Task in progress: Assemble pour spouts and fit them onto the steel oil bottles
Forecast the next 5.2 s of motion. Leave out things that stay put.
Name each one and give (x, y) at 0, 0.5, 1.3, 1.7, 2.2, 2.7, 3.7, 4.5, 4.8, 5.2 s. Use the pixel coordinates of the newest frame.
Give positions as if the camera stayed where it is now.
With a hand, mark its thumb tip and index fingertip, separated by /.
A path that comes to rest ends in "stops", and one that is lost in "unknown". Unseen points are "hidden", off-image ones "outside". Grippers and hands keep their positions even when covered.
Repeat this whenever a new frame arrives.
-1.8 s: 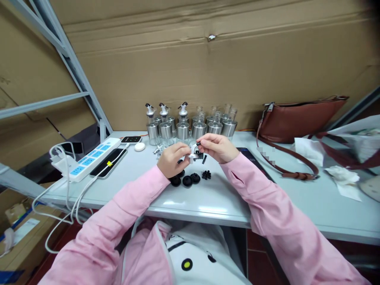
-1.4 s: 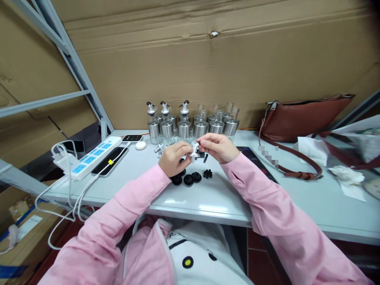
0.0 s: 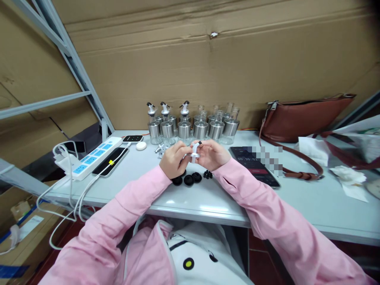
silver pour spout: (195, 150) (194, 149) (200, 143) (199, 144) (202, 142) (204, 140) (198, 142) (198, 143) stops
round black stopper: (197, 177) (197, 177) (197, 177) (197, 179) (199, 169) (194, 153) (193, 149) (192, 147) stops
left hand: (189, 154)/(194, 154) (188, 153)/(192, 153) (195, 175)/(195, 169) (191, 180)/(199, 176) (196, 171)/(199, 167) (196, 157)/(189, 155) (194, 155)/(190, 152) (192, 153)/(189, 150) (191, 153)/(188, 150) (190, 150)/(187, 147)
right hand: (198, 141)/(195, 144) (198, 139)/(194, 144) (201, 136)/(200, 141) (200, 137)/(200, 142) (201, 134)/(202, 140) (203, 134)/(204, 137) (198, 137)/(200, 139) (197, 139)/(200, 142) (197, 139)/(199, 143) (197, 140)/(198, 145)

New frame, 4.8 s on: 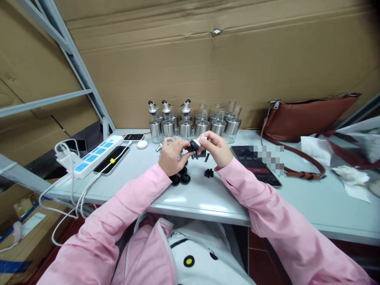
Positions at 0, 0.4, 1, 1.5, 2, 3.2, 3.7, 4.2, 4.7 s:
left hand: (192, 151)/(190, 149) (192, 148)/(188, 146) (190, 147)/(190, 140) (189, 151)/(188, 137) (189, 151)/(185, 152) (187, 157)/(182, 157) stops
right hand: (199, 138)/(201, 142) (198, 138)/(200, 143) (194, 140)/(195, 142) (193, 149)/(195, 141) (193, 151)/(191, 141) (193, 156)/(193, 148) (193, 156)/(194, 149) (193, 156)/(195, 150) (193, 156)/(197, 150)

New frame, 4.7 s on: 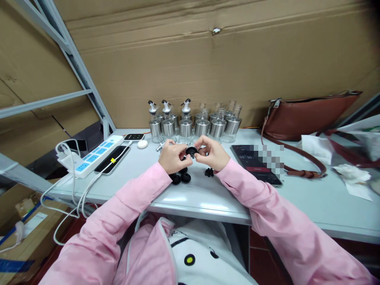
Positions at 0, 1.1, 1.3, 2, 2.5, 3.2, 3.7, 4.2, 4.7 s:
silver pour spout: hidden hidden hidden hidden hidden (192, 144) (186, 137) (190, 140) (195, 143)
round black stopper: (191, 150) (191, 148) (191, 148) (192, 146) (190, 147) (192, 148) (187, 144) hidden hidden
black spout lever: (207, 158) (207, 158) (207, 158) (207, 158) (207, 158) (207, 158) (207, 158) (208, 156) (204, 140)
left hand: (188, 157)/(182, 158) (188, 155)/(183, 157) (188, 154)/(183, 157) (189, 153)/(187, 149) (188, 154)/(186, 151) (195, 153)/(196, 144) (192, 147)/(189, 140) (197, 154)/(196, 146) (197, 156)/(199, 148)
right hand: (193, 155)/(197, 150) (194, 153)/(194, 145) (193, 155)/(192, 143) (190, 156)/(197, 144) (192, 154)/(196, 145) (194, 153)/(200, 148) (214, 143)/(211, 143) (207, 152)/(210, 151) (207, 136)/(208, 137)

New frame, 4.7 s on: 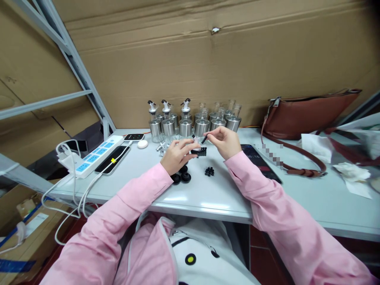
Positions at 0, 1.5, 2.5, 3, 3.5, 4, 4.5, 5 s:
silver pour spout: (195, 142) (196, 150) (193, 152) (190, 147) (190, 148) (192, 150) stops
black spout lever: (204, 139) (202, 144) (198, 146) (193, 141) (195, 142) (197, 145) stops
left hand: (197, 155)/(199, 147) (189, 157)/(199, 153) (190, 160)/(200, 141) (187, 154)/(191, 136) (186, 155)/(192, 137) (187, 158)/(194, 138) (189, 161)/(196, 142) (189, 161)/(195, 140)
right hand: (207, 135)/(208, 136) (199, 139)/(198, 138) (198, 144)/(201, 142) (194, 147)/(193, 142) (196, 145)/(194, 143) (200, 147)/(194, 145) (200, 151)/(194, 148) (201, 151)/(193, 147)

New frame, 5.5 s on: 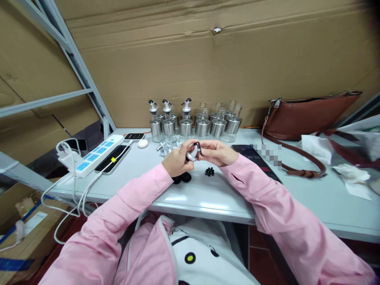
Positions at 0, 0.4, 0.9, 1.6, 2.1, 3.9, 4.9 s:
silver pour spout: (193, 153) (193, 151) (191, 149) (216, 140) (219, 136) (220, 131) (212, 137)
round black stopper: (189, 158) (188, 157) (188, 157) hidden hidden (217, 141) hidden
black spout lever: (199, 148) (197, 145) (195, 142) hidden hidden hidden (218, 129)
steel and glass oil bottle: (203, 127) (203, 127) (203, 127) (203, 127) (204, 126) hidden (202, 174)
left hand: (188, 162)/(196, 142) (188, 161)/(196, 139) (190, 157)/(194, 137) (190, 128)/(193, 117) (210, 116)/(206, 112) unknown
right hand: (201, 153)/(194, 148) (199, 152)/(192, 146) (199, 146)/(191, 144) (214, 122)/(212, 141) (222, 116)/(217, 138) (227, 122)/(220, 122) (224, 130)/(211, 122)

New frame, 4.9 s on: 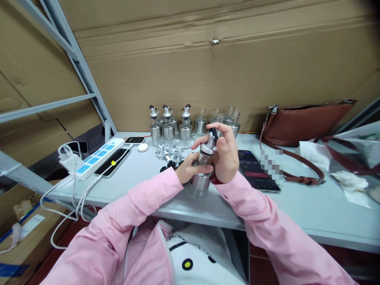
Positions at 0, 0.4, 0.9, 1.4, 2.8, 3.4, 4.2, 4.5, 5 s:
silver pour spout: (209, 143) (207, 146) (210, 148) (211, 148) (208, 110) (206, 111) stops
black spout lever: (215, 135) (212, 139) (214, 140) (213, 140) (209, 106) (208, 107) stops
steel and glass oil bottle: (200, 179) (200, 179) (202, 179) (205, 180) (203, 133) stops
left hand: (215, 169)/(208, 167) (216, 171)/(218, 160) (213, 170)/(215, 160) (216, 169)/(215, 156) (210, 117)/(209, 112) (210, 117)/(208, 113) (172, 144)/(176, 146) (167, 153)/(171, 150) (167, 157)/(173, 153)
right hand: (220, 137)/(208, 129) (216, 138)/(205, 133) (216, 142)/(206, 135) (216, 142)/(205, 135) (246, 120)/(237, 124) (236, 122)/(231, 126) (220, 129)/(219, 131) (217, 131)/(215, 133) (216, 132)/(216, 133)

